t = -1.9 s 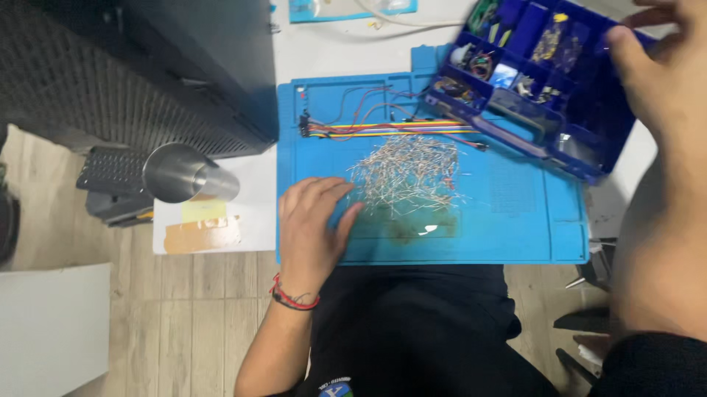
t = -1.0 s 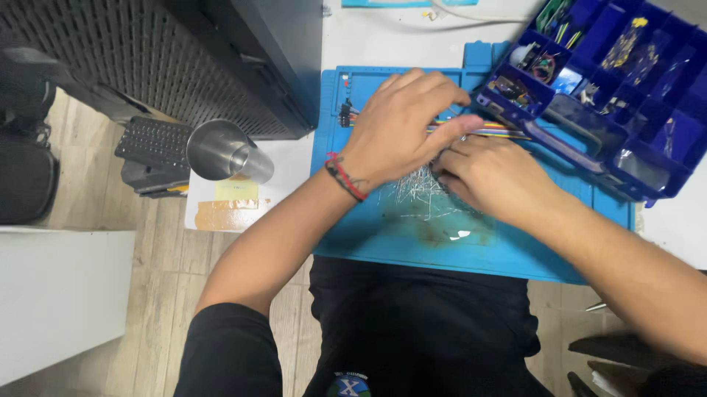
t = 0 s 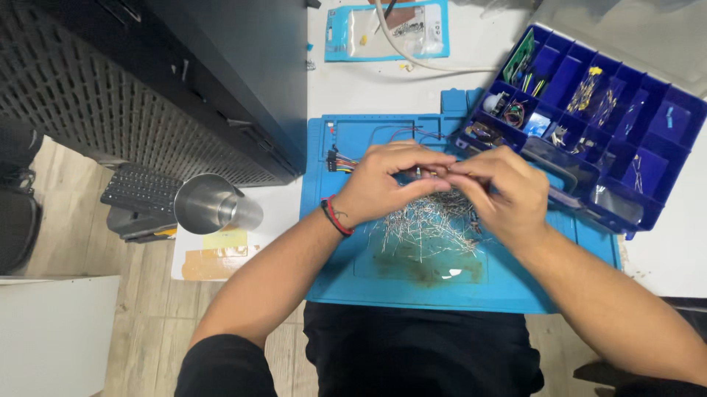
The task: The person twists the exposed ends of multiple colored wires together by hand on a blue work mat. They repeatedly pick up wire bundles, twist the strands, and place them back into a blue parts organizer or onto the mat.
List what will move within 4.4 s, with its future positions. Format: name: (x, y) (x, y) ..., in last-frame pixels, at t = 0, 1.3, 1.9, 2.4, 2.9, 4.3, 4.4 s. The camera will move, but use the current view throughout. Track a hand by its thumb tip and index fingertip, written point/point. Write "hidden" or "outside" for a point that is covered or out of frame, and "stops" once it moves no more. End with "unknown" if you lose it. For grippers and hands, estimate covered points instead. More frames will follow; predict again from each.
small wire-lead resistor: (446, 170) (451, 168) (454, 172) (472, 149) (641, 99) hidden hidden
left hand: (449, 187)/(454, 162) (444, 168)/(449, 167) (445, 174)/(452, 169) (428, 152)/(434, 146) (422, 141)/(426, 138) (406, 135)/(403, 121) (406, 134)/(403, 121)
right hand: (446, 174)/(450, 166) (457, 163)/(459, 163) (457, 166)/(464, 164) (487, 146)/(486, 145) (686, 78)/(664, 81) (415, 217)/(418, 206) (413, 218)/(420, 211)

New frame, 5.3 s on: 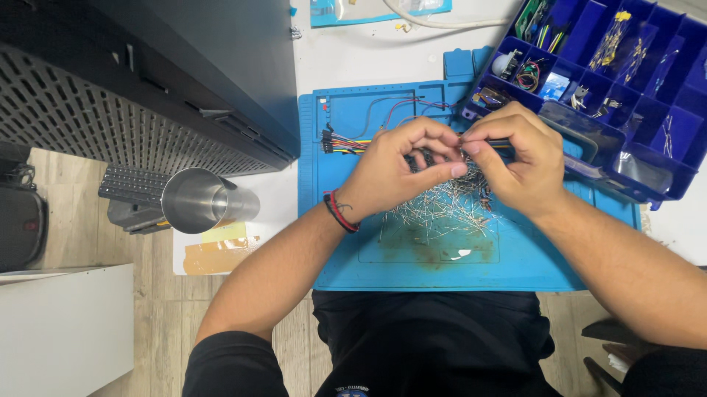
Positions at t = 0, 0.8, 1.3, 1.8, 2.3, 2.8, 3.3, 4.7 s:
left hand: (461, 173)/(458, 143) (449, 143)/(457, 134) (452, 155)/(446, 131) (451, 151)/(448, 137) (451, 146)/(454, 140) (447, 143)/(452, 136) (448, 142)/(450, 136) (455, 147)/(462, 144)
right hand: (463, 140)/(466, 139) (462, 146)/(471, 139) (459, 147)/(462, 139) (460, 146)/(461, 141) (463, 143)/(462, 144) (477, 139)/(476, 141) (463, 145)/(468, 133) (468, 144)/(471, 144)

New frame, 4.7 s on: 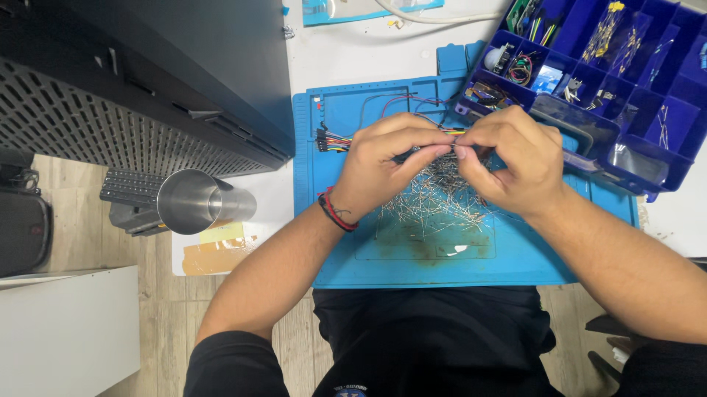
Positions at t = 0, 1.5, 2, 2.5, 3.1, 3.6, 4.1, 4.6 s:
left hand: (444, 144)/(450, 140) (445, 142)/(452, 134) (449, 146)/(450, 139) (451, 162)/(450, 146) (432, 146)/(437, 138) (435, 142)/(432, 145) (444, 145)/(443, 146) (455, 153)/(460, 149)
right hand: (458, 140)/(461, 140) (486, 141)/(501, 153) (646, 30)/(677, 66) (498, 123)/(520, 110) (488, 124)/(490, 117) (475, 137)/(478, 129) (464, 142)/(470, 144) (467, 141)/(468, 147)

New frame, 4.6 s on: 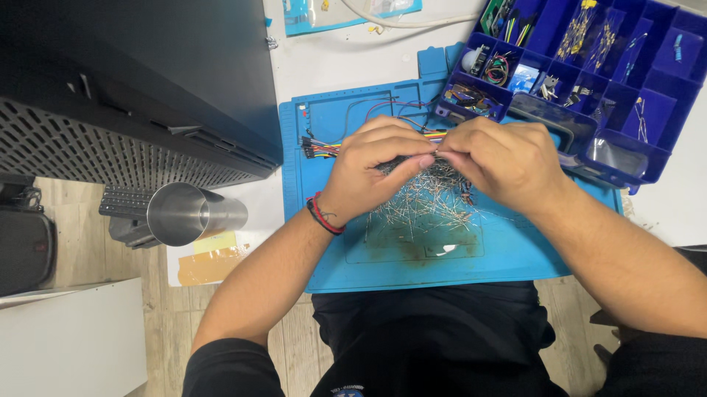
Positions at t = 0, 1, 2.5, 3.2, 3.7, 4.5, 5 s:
left hand: (432, 156)/(437, 152) (426, 153)/(435, 147) (433, 165)/(431, 164) stops
right hand: (445, 143)/(447, 149) (441, 144)/(445, 144) (435, 159)/(444, 162) stops

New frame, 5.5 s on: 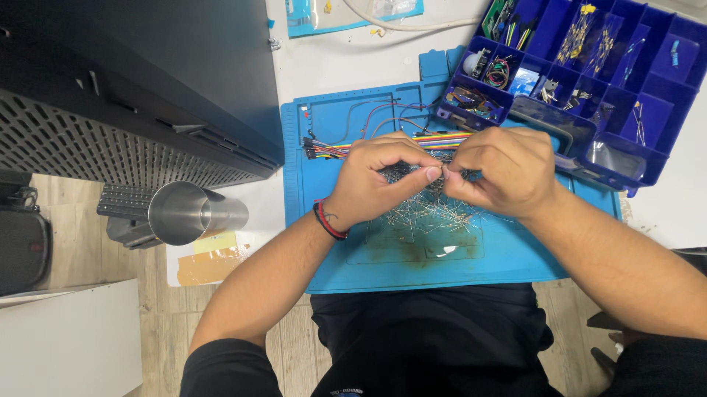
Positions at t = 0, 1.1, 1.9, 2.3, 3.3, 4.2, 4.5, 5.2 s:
small wire-lead resistor: (443, 167) (439, 170) (434, 153) (436, 155) hidden hidden hidden hidden
red, white and purple ribbon cable: hidden hidden hidden hidden (430, 146) (418, 145) (430, 127) (419, 118)
left hand: (437, 171)/(438, 170) (435, 169)/(435, 168) (431, 159)/(428, 153) (430, 160)/(433, 154) (418, 141)/(424, 141) (399, 143)/(397, 144) (393, 130)/(397, 128) (398, 120)/(388, 117)
right hand: (441, 164)/(454, 168) (435, 167)/(445, 170) (430, 173)/(433, 130) (426, 171)/(428, 126) (616, 44)/(668, 12) (479, 128)/(509, 128) (464, 136)/(480, 121) (460, 121)/(467, 130)

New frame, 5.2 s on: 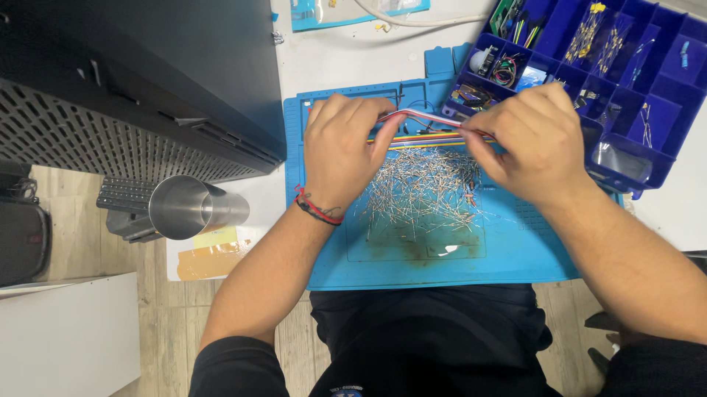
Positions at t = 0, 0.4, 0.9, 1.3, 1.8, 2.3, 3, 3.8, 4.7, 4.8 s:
red, white and purple ribbon cable: (424, 115) (453, 87) (471, 72) (493, 61) (511, 51) (474, 95) (487, 175) (501, 157) (469, 144) (468, 143)
single red jumper wire: hidden hidden (410, 65) (385, 47) (377, 103) stops
left hand: (402, 115)/(392, 113) (377, 126)/(380, 117) (363, 135)/(374, 100) (376, 131)/(374, 108) (355, 125)/(356, 131) (385, 121)/(401, 108) (436, 179)/(433, 176) (452, 191)/(450, 189) (428, 154)/(437, 140) (425, 153)/(430, 140)
right hand: (466, 118)/(472, 127) (508, 92)/(518, 106) (549, 90)/(554, 90) (573, 83)/(576, 81) (601, 79)/(605, 77) (558, 110)/(562, 114) (515, 219)/(463, 152) (520, 172)/(504, 131) (469, 153)/(481, 131) (460, 161)/(479, 128)

